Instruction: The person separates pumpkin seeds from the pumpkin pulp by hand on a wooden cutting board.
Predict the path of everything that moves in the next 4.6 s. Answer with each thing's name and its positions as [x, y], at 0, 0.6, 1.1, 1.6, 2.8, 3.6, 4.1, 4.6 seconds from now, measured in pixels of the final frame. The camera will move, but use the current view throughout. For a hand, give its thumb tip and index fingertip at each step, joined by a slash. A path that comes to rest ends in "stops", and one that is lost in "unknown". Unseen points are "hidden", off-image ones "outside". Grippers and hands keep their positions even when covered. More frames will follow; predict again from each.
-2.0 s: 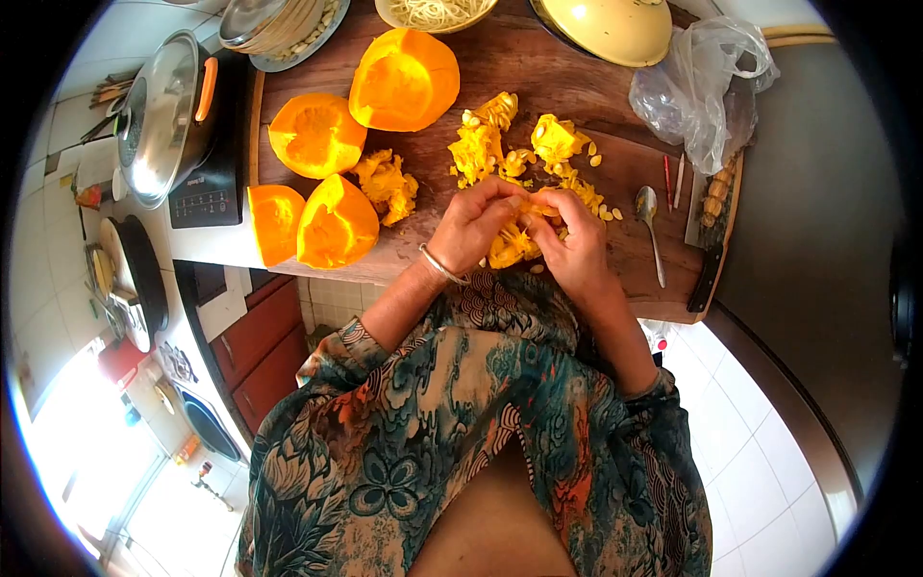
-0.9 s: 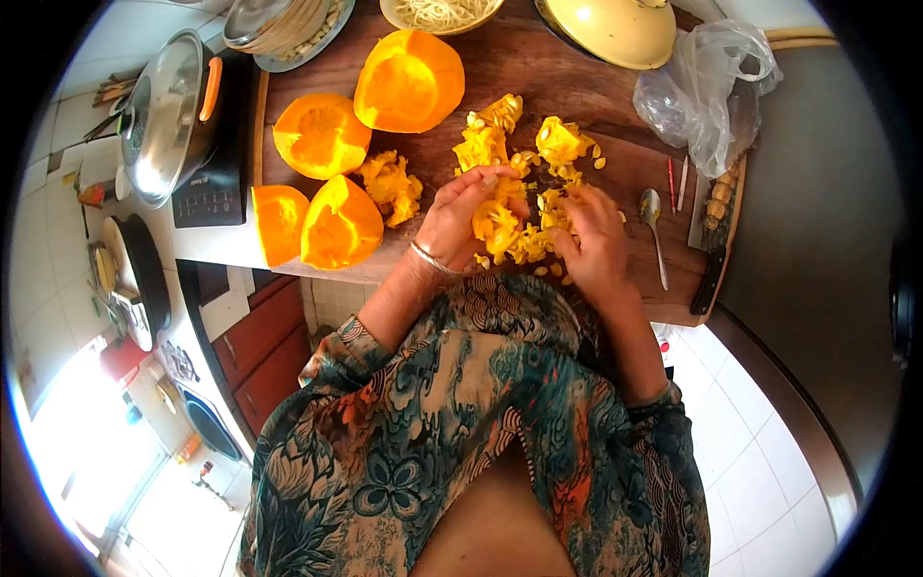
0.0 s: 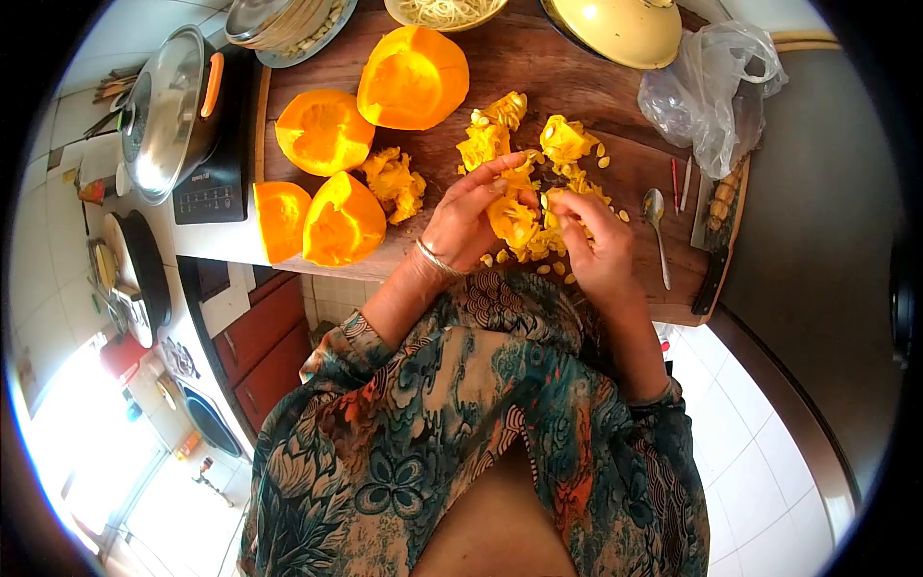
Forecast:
left hand: [504, 189]/[525, 160] [517, 225]/[535, 174] [525, 218]/[533, 177] [522, 220]/[534, 193] [500, 180]/[518, 162] [515, 207]/[515, 181] [517, 208]/[511, 176] [518, 212]/[521, 178]
right hand: [564, 219]/[562, 199] [556, 222]/[555, 196] [540, 223]/[542, 202] [538, 223]/[536, 206] [536, 222]/[543, 198] [549, 218]/[556, 184] [531, 228]/[534, 199] [538, 220]/[534, 209]

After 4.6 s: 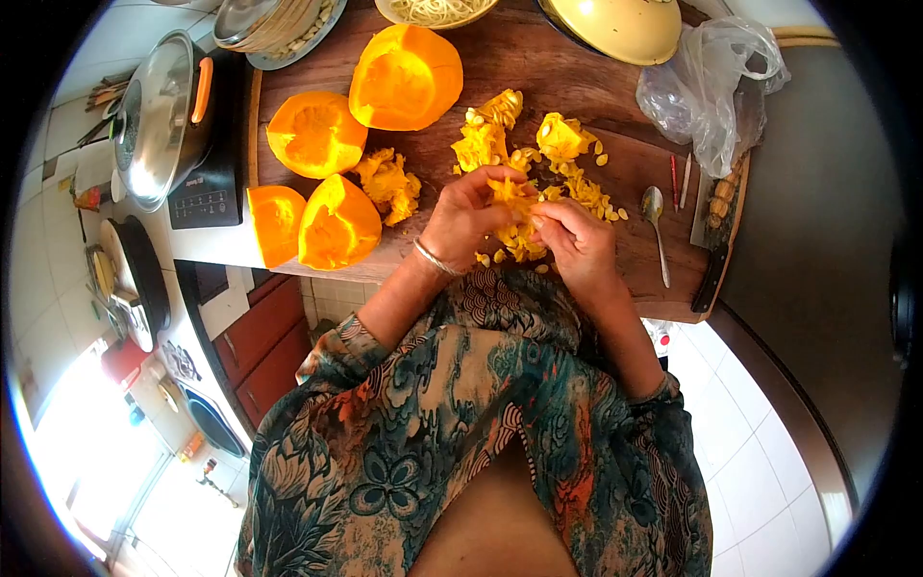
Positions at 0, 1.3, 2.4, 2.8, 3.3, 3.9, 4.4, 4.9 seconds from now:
left hand: [521, 213]/[522, 178] [522, 206]/[518, 197] [525, 213]/[529, 200] [506, 186]/[514, 178] [505, 209]/[506, 179] [510, 210]/[518, 198] [518, 210]/[521, 197] [510, 200]/[508, 192]
right hand: [540, 220]/[536, 209] [530, 220]/[528, 194] [541, 210]/[536, 201] [585, 201]/[584, 188] [550, 216]/[548, 201] [543, 224]/[543, 205] [549, 218]/[553, 188] [551, 226]/[553, 202]

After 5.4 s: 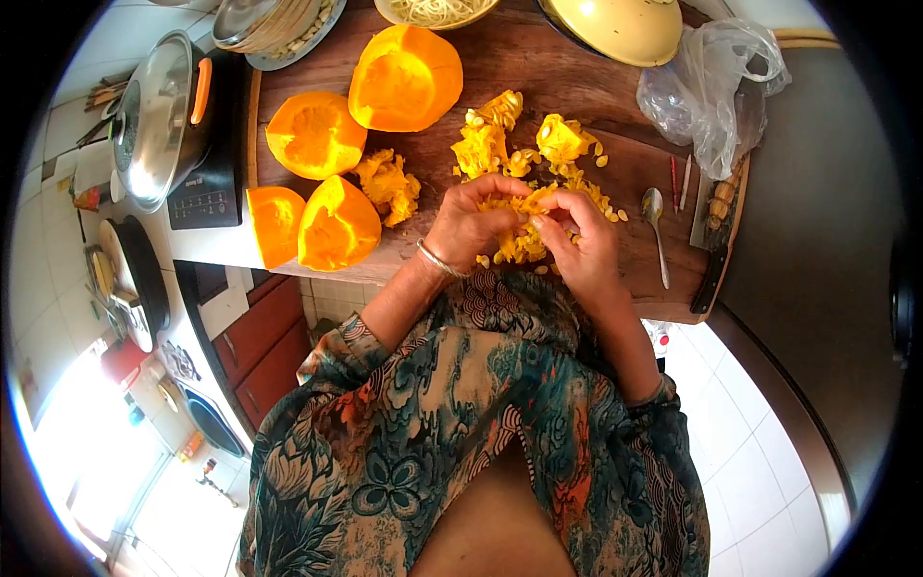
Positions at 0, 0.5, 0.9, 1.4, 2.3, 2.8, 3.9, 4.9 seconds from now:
stringy orange pumpkin pulp clump: [522, 208] [523, 210] [510, 205] [527, 219] [535, 208] [540, 212] [418, 158] [416, 187]
left hand: [517, 218]/[522, 197] [517, 211]/[522, 195] [508, 192]/[515, 187] [525, 216]/[530, 208] [515, 202]/[527, 200] [511, 200]/[529, 198] [442, 190]/[446, 169] [478, 175]/[485, 133]
right hand: [540, 221]/[548, 201] [536, 228]/[542, 212] [577, 219]/[577, 206] [550, 223]/[546, 205] [546, 226]/[547, 203] [555, 214]/[550, 210] [563, 222]/[561, 204] [564, 203]/[558, 188]

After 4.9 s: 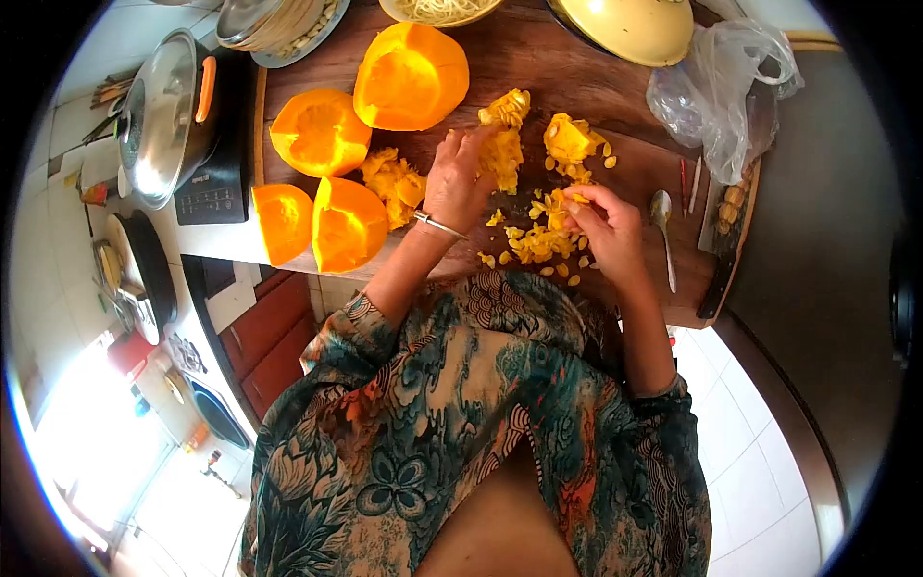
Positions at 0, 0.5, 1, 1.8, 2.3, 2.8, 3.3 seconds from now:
pumpkin pulp clump with seeds: [499, 154] [542, 187] [548, 201] [543, 208] [540, 203] [541, 209] [540, 212]
left hand: [485, 175]/[492, 132] [523, 201]/[526, 186] [535, 213]/[539, 190] [537, 214]/[545, 195] [527, 198]/[534, 180] [528, 213]/[538, 190] [531, 213]/[538, 200]
right hand: [571, 206]/[566, 190] [591, 218]/[590, 201] [546, 227]/[555, 208] [562, 217]/[565, 201] [566, 215]/[568, 195] [559, 216]/[561, 195] [555, 221]/[553, 201]

